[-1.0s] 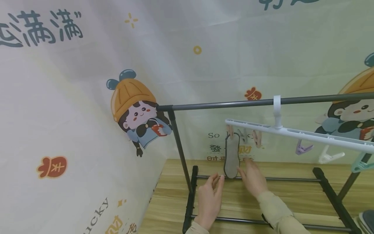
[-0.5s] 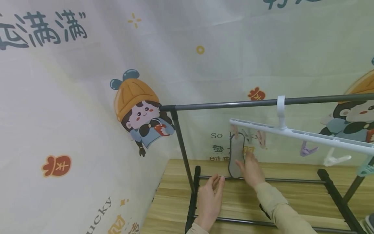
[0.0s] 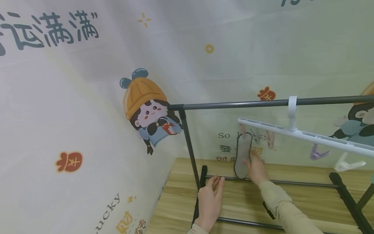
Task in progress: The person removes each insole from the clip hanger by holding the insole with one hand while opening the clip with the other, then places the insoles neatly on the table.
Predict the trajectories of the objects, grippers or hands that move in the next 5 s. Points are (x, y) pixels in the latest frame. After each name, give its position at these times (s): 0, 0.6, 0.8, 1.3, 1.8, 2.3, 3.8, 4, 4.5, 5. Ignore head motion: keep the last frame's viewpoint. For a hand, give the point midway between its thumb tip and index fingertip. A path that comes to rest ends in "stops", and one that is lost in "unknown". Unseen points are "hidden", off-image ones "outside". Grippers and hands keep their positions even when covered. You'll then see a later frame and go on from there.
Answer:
gray insole with black edge: (243, 156) (240, 158) (239, 159) (235, 167) (236, 174) (237, 181) (236, 190) (237, 190) (240, 191) (243, 193)
left hand: (214, 171) (212, 173) (212, 173) (214, 173) (217, 169) (223, 154) (229, 156) stops
right hand: (240, 151) (239, 153) (236, 153) (231, 153) (229, 159) (226, 167) (226, 188) (228, 189) (232, 190) (237, 191)

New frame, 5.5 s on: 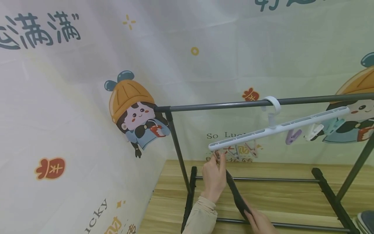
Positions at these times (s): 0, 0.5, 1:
gray insole with black edge: (237, 195) (245, 199) (259, 202)
right hand: (234, 196) (245, 202) (257, 204)

